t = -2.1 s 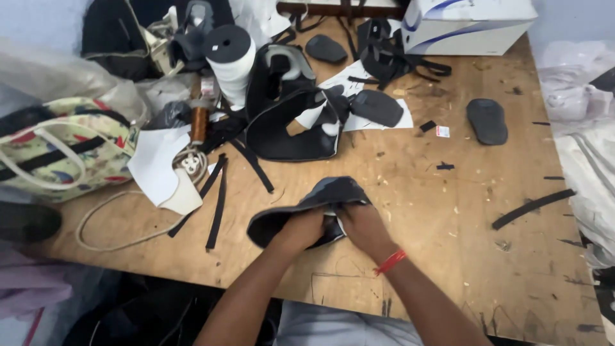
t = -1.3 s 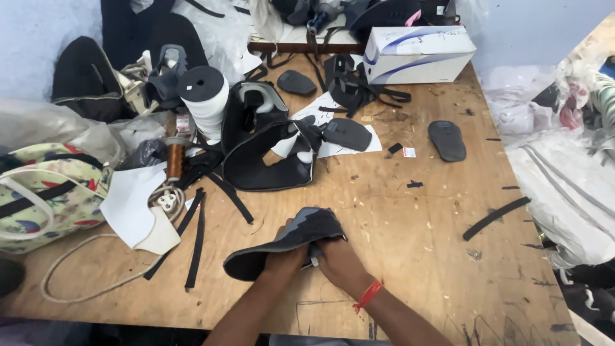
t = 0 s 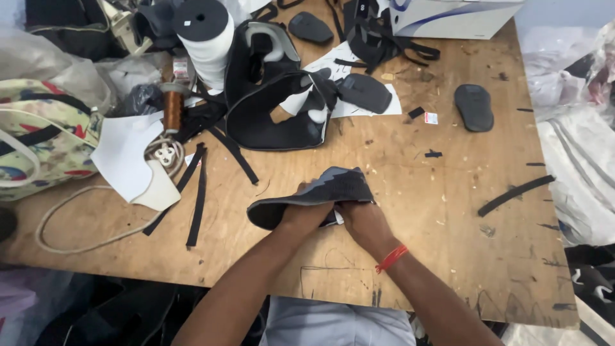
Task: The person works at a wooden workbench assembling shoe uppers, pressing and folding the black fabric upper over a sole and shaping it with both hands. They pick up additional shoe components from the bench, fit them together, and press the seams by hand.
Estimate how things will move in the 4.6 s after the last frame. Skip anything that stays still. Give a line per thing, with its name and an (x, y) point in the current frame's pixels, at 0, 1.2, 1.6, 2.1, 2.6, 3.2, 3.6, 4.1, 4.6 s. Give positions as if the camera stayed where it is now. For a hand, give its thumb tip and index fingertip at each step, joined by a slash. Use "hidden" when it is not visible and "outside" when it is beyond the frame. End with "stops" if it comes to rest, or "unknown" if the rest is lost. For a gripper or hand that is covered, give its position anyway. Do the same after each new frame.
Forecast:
black shoe upper with grey trim: (313, 195) (318, 203) (326, 205) (329, 206) (303, 217) (345, 209) (363, 195) (363, 201) (364, 204)
left hand: (328, 202)/(333, 191) (314, 216)/(315, 197) (327, 234)/(327, 209) (334, 234)/(334, 210) (340, 245)/(339, 222) (341, 226)/(340, 195) (336, 222)/(332, 200) (337, 219)/(333, 207) (333, 215)/(335, 185)
right hand: (339, 208)/(337, 203) (316, 258)/(324, 214) (331, 218)/(326, 201) (333, 213)/(327, 194) (332, 193)/(320, 179) (342, 267)/(338, 271) (357, 209)/(345, 195) (354, 214)/(341, 194) (359, 219)/(344, 197)

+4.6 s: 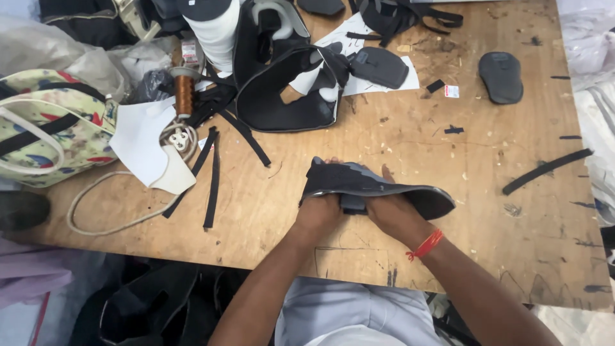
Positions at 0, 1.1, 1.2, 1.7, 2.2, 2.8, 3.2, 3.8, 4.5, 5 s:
black shoe upper with grey trim: (373, 185) (369, 177) (369, 179) (364, 187) (364, 194) (371, 191) (377, 185) (361, 160) (371, 182) (312, 237)
left hand: (342, 197)/(342, 166) (338, 209)/(340, 195) (340, 206)/(340, 192) (339, 223)/(338, 198) (358, 240)/(347, 202) (363, 271)/(357, 217) (377, 269)/(362, 217) (369, 273)/(363, 245) (375, 281)/(368, 249) outside/(337, 328)
right hand: (369, 200)/(352, 178) (356, 183)/(348, 171) (361, 188)/(351, 175) (367, 201)/(352, 186) (370, 221)/(352, 210) (362, 205)/(354, 187) (352, 195)/(344, 180) (325, 208)/(335, 196) (409, 224)/(389, 209) (382, 214)/(366, 232)

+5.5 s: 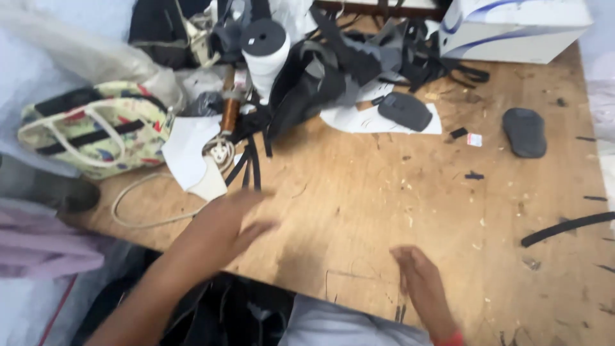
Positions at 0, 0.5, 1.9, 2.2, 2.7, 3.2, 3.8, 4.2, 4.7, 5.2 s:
black shoe upper with grey trim: (300, 98) (305, 119) (369, 248) (384, 266) (365, 279) (351, 205) (333, 188) (372, 184) (373, 198) (372, 190)
left hand: (272, 227)/(269, 198) (312, 160)/(309, 146) (312, 212)/(321, 220) (324, 215)/(318, 203) (325, 196)/(323, 195) (371, 273)/(374, 274) (350, 218)/(349, 199) (357, 214)/(360, 206) (354, 238)/(349, 227) (370, 225)/(366, 205)
right hand: (399, 255)/(391, 256) (408, 268)/(402, 279) (413, 264)/(434, 228) (419, 273)/(403, 246) (406, 312)/(385, 282) (400, 225)/(370, 195) (346, 216)/(341, 206) (378, 214)/(376, 197) (376, 214)/(379, 207) (369, 210)/(374, 206)

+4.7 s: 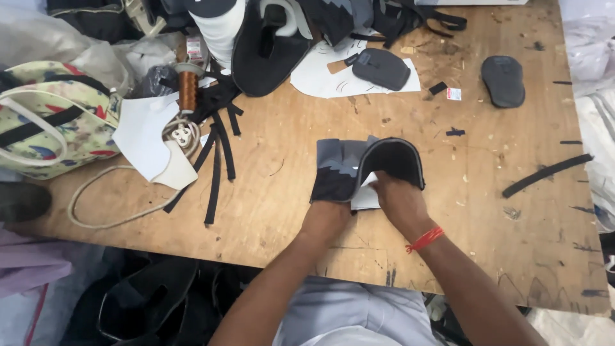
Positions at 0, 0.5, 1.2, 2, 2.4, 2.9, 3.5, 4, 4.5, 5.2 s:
black shoe upper with grey trim: (369, 170) (369, 163) (373, 139) (376, 144) (365, 175) (367, 175) (373, 187) (380, 180) (351, 166) (350, 181)
left hand: (351, 211)/(344, 199) (367, 198)/(362, 177) (371, 197)/(356, 171) (365, 198)/(353, 172) (363, 199)/(362, 174) (370, 200)/(365, 177) (378, 196)/(376, 176) (379, 216)/(372, 188) (344, 178)/(349, 173) (343, 217)/(349, 193)
right hand: (372, 186)/(375, 178) (365, 181)/(368, 177) (354, 159)/(363, 141) (363, 163)/(365, 160) (367, 183)/(363, 176) (367, 185)/(365, 170) (374, 198)/(366, 179) (379, 196)/(370, 185) (382, 221)/(365, 197) (372, 217)/(357, 190)

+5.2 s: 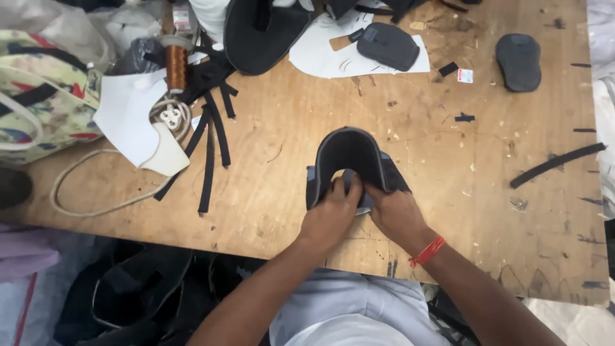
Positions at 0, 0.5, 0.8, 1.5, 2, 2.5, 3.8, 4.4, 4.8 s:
black shoe upper with grey trim: (354, 166) (366, 155) (369, 163) (375, 168) (383, 165) (329, 159) (327, 170) stops
left hand: (345, 204)/(352, 179) (353, 177)/(358, 163) (348, 197)/(358, 178) (357, 229)/(360, 228) (363, 213)/(380, 196) (331, 175)/(337, 165) (345, 162)/(346, 154) (337, 181)/(343, 168) (337, 176)/(339, 169)
right hand: (376, 204)/(361, 176) (383, 196)/(370, 172) (382, 195)/(370, 168) (389, 185)/(379, 180) (390, 186)/(381, 175) (348, 193)/(354, 169) (366, 182)/(361, 177) (359, 192)/(355, 184) (360, 197)/(352, 184)

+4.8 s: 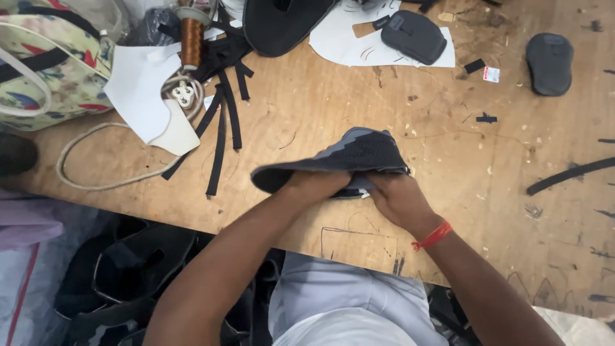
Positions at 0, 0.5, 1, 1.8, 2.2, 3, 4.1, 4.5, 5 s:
black shoe upper with grey trim: (336, 161) (343, 174) (341, 172) (341, 178) (315, 180) (369, 164) (370, 158) (368, 158) (387, 156)
left hand: (348, 166)/(351, 159) (342, 184)/(346, 159) (333, 187)/(338, 160) (342, 221)/(349, 199) (352, 219)/(357, 190) (341, 182)/(336, 164) (329, 170)/(336, 144) (323, 184)/(330, 167) (344, 173)/(351, 156)
right hand: (372, 189)/(364, 175) (368, 202)/(370, 195) (337, 228)/(346, 187) (345, 187)/(338, 171) (355, 182)/(352, 156) (362, 177)/(351, 161) (348, 170)/(349, 141) (355, 162)/(350, 144) (371, 155)/(366, 142)

